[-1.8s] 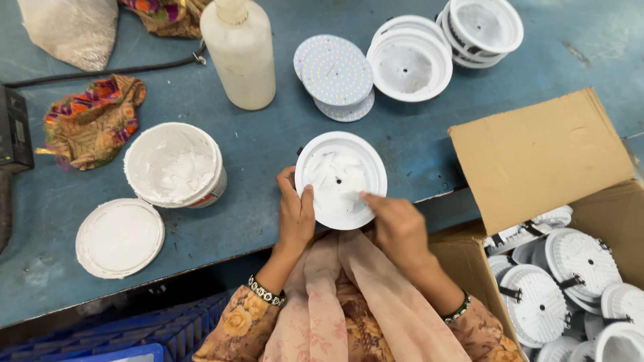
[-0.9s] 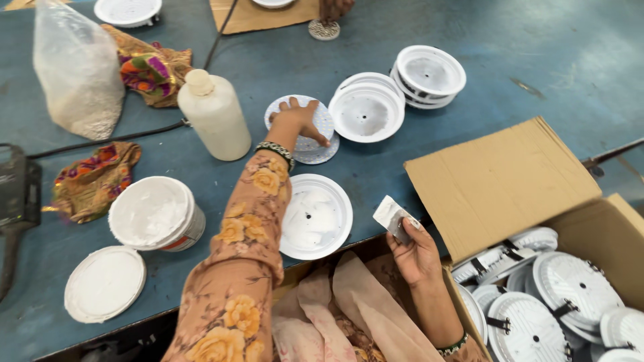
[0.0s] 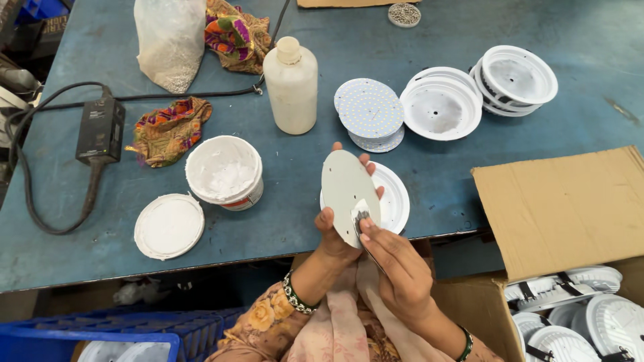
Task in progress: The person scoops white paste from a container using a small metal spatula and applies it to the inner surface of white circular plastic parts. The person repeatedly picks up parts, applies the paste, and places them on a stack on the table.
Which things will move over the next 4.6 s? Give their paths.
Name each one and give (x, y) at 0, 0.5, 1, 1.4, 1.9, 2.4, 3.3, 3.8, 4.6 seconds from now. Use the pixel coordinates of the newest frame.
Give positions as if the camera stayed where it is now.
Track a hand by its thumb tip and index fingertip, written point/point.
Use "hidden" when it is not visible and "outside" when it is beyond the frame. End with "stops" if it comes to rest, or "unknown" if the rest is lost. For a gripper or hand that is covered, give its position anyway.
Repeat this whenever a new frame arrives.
small metal spatula: (361, 216) (400, 214) (221, 148) (225, 154) (222, 161) (218, 165) (256, 214) (289, 201) (313, 213)
round LED board: (350, 197) (281, 203) (200, 267) (218, 247) (233, 233) (245, 233) (255, 237) (275, 240) (287, 236)
left hand: (328, 208)/(338, 148) (253, 233)/(263, 148) (149, 277)/(194, 226) (173, 250)/(215, 212) (194, 234)/(236, 204) (200, 232)/(249, 202) (216, 241)/(254, 194) (251, 259)/(272, 190) (265, 249)/(285, 188)
right hand: (378, 245)/(367, 230) (408, 238)/(405, 224) (243, 151)/(232, 145) (240, 153)/(237, 155) (229, 156)/(224, 154) (252, 156)/(227, 151) (279, 227)/(259, 213) (311, 211)/(298, 197) (334, 224)/(317, 209)

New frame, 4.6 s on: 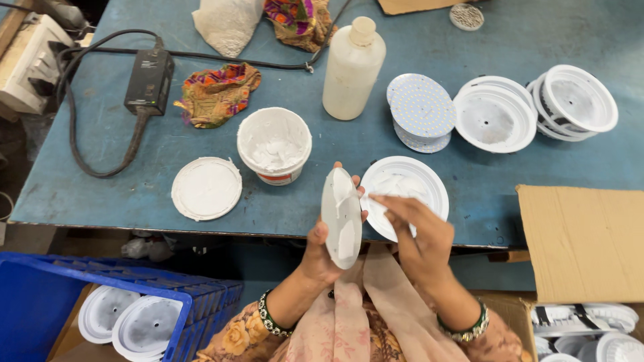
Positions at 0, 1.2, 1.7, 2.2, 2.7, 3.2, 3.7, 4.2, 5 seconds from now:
small metal spatula: (370, 199) (365, 205) (369, 226) (370, 221) (394, 195) (387, 200) (371, 216) (354, 213) (362, 180)
round LED board: (341, 217) (349, 211) (350, 200) (351, 197) (365, 205) (362, 202) (360, 201) (354, 200) (359, 204)
left hand: (324, 227)/(338, 170) (332, 198)/(351, 169) (343, 196)/(339, 158) (340, 194)/(341, 155) (351, 205)/(359, 159) (346, 201)/(356, 159) (345, 193)/(356, 157) (336, 197)/(349, 155) (342, 201)/(357, 159)
right hand: (388, 214)/(376, 196) (387, 222)/(379, 210) (391, 232)/(384, 221) (390, 229)/(382, 218) (413, 205)/(409, 192) (402, 207)/(397, 193) (395, 220)/(387, 205) (370, 234)/(361, 216) (389, 197)/(383, 182)

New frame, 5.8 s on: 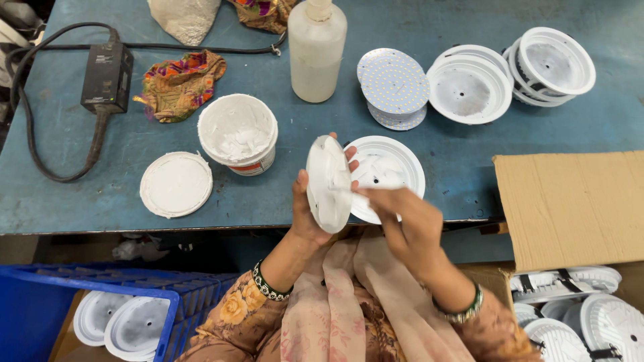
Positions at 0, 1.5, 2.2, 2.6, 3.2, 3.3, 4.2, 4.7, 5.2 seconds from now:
small metal spatula: (347, 194) (487, 184) (500, 202) (516, 208) (508, 209) (510, 205) (432, 179) (412, 164) (392, 156)
white round plastic housing: (380, 178) (380, 178) (376, 179) (430, 120) (370, 2) stops
round LED board: (329, 184) (396, 164) (376, 179) (430, 118) (370, 2) stops
white round plastic housing: (468, 88) (468, 88) (468, 88) (468, 88) (468, 88) (468, 88) (403, 182) stops
left hand: (298, 173)/(331, 138) (404, 186)/(398, 122) (342, 174)/(335, 163) (392, 98)/(392, 101) (438, 36)/(423, 4) (457, 101)/(466, 64) (374, 210)/(379, 190) (385, 150)/(385, 149) (381, 150)/(386, 149)
right hand: (376, 201)/(363, 187) (499, 195)/(497, 187) (518, 213)/(514, 204) (532, 218)/(531, 209) (525, 220)/(527, 214) (527, 217)/(530, 211) (444, 182)/(441, 174) (420, 170)/(417, 159) (405, 171)/(397, 156)

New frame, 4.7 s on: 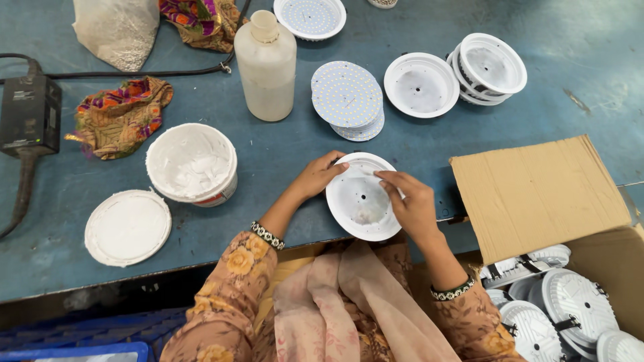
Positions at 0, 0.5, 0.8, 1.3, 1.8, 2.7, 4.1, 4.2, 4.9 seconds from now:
small metal spatula: (374, 178) (355, 171) (359, 174) (359, 203) (367, 180) (361, 172) (380, 185) (374, 184) (364, 166)
right hand: (383, 183)/(379, 173) (369, 184)/(359, 171) (369, 190)/(356, 178) (380, 212)/(362, 199) (389, 189)/(373, 181) (380, 181)/(364, 175) (394, 196)/(386, 189) (392, 195)/(383, 187) (371, 169)/(370, 167)

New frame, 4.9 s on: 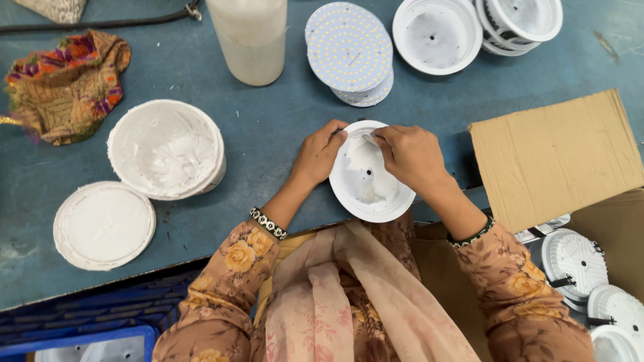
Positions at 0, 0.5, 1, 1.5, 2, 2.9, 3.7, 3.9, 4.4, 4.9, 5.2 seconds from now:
small metal spatula: (370, 138) (341, 170) (376, 202) (359, 197) (352, 192) (417, 176) (394, 196) (399, 168) (395, 190) (394, 195) (419, 179)
left hand: (343, 133)/(348, 132) (341, 132)/(346, 132) (341, 134)/(346, 134) (341, 133)/(346, 134) (340, 132)/(346, 132) (345, 147)/(334, 135) (352, 149)/(354, 137) (352, 148)/(354, 136) (353, 147)/(354, 135) (352, 147)/(353, 136) (355, 136)/(349, 120)
right hand: (380, 141)/(378, 138) (360, 186)/(344, 175) (401, 204)/(380, 198) (386, 207)/(362, 194) (380, 201)/(357, 196) (430, 180)/(425, 170) (405, 217)/(393, 197) (417, 186)/(402, 170) (414, 206)/(400, 188) (414, 212)/(399, 194) (431, 192)/(428, 179)

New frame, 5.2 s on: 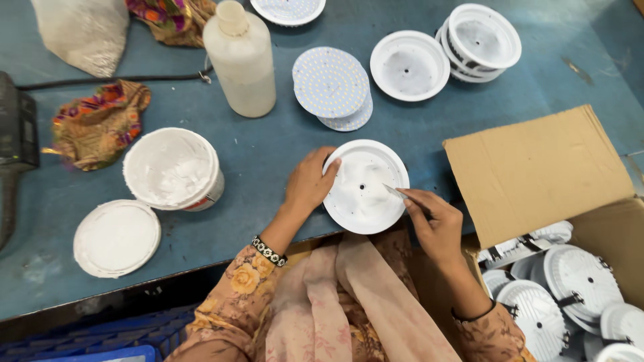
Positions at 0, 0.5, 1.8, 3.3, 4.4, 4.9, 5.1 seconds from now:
small metal spatula: (395, 191) (407, 196) (161, 169) (193, 242) (300, 225) (304, 210) (299, 214)
round LED board: (331, 83) (330, 84) (192, 243) (226, 246) (261, 236) (282, 239) (282, 237)
left hand: (337, 157)/(332, 143) (351, 120)/(335, 63) (134, 258)/(190, 215) (163, 276)/(234, 209) (245, 281)/(256, 186) (291, 303)/(272, 192) (296, 296)/(268, 191)
right hand: (408, 203)/(404, 191) (427, 197)/(417, 192) (157, 171)/(158, 163) (232, 259)/(200, 252) (317, 227)/(308, 214) (317, 212)/(309, 197) (311, 218)/(303, 202)

